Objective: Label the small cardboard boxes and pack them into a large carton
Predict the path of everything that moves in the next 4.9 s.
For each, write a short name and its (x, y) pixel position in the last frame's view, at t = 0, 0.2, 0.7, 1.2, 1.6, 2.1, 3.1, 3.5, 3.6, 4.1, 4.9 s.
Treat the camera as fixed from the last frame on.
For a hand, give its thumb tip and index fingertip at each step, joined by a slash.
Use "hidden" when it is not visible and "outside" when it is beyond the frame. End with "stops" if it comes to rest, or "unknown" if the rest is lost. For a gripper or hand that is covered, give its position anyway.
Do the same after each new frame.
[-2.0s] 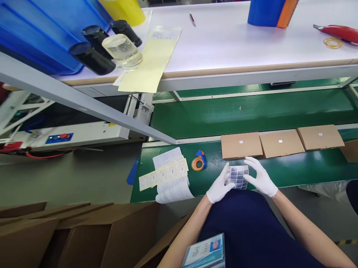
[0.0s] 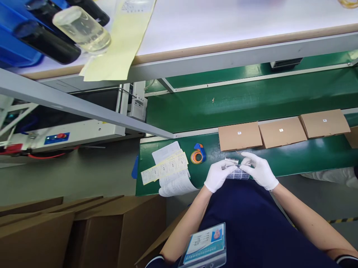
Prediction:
sheet of silver labels: (237, 170) (236, 170) (232, 165) (229, 163) (230, 162) (231, 161) (232, 170) (228, 171) (227, 171) (232, 166) (228, 171)
small silver label: (244, 162) (244, 161) (244, 143) (239, 137) stops
small silver label: hidden hidden hidden hidden hidden hidden hidden hidden hidden (269, 141) (282, 131)
left hand: (236, 167)/(236, 167) (235, 166)/(234, 168) (228, 160)/(228, 162) (225, 157)/(226, 160) (226, 157)/(226, 159) (227, 156)/(227, 158) (230, 161)/(233, 165) (232, 171)/(233, 167) (231, 172)/(232, 167) (228, 160)/(226, 155) (221, 162)/(210, 162)
right hand: (241, 166)/(240, 155) (241, 166)/(241, 155) (246, 144)/(246, 144) (242, 135)/(240, 138) (242, 136)/(240, 138) (246, 137)/(250, 138) (239, 163)/(234, 154) (233, 164)/(229, 152) (232, 165)/(227, 153) (272, 147)/(271, 136) (285, 130)/(282, 120)

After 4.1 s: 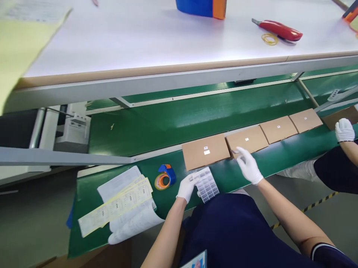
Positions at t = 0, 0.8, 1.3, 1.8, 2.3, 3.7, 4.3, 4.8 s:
small cardboard box: (279, 130) (279, 130) (279, 130) (278, 128) (285, 158) (253, 162) stops
small cardboard box: (306, 121) (306, 121) (306, 121) (306, 121) (306, 121) (289, 124) (277, 126) (278, 127)
small silver label: (235, 154) (248, 141) (247, 140) stops
small silver label: hidden hidden hidden hidden hidden hidden (286, 122) (281, 126)
left hand: (201, 178)/(199, 173) (194, 181)/(182, 184) (195, 182)/(183, 184) (252, 156)/(247, 139) (248, 151)/(247, 134) (254, 177)/(254, 166) (252, 174)/(253, 166) (251, 174)/(252, 167)
right hand: (240, 159)/(237, 148) (252, 138)/(248, 130) (249, 139)/(244, 128) (270, 120)/(271, 109) (281, 147)/(282, 136) (293, 120)/(309, 111) (286, 124)/(286, 117) (281, 128)/(277, 119)

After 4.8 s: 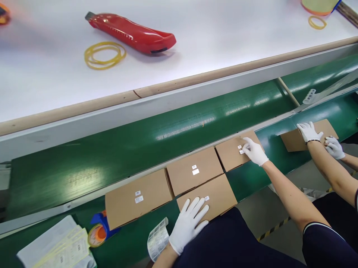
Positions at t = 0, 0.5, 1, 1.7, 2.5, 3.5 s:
left hand: (205, 220)/(208, 208) (204, 220)/(209, 209) (205, 220)/(209, 208) (188, 221)/(182, 208) (191, 222)/(188, 207) (191, 221)/(189, 206)
right hand: (246, 150)/(241, 139) (246, 149)/(241, 139) (243, 148)/(246, 135) (216, 203)/(219, 207) (214, 200)/(214, 203) (211, 202)/(215, 200)

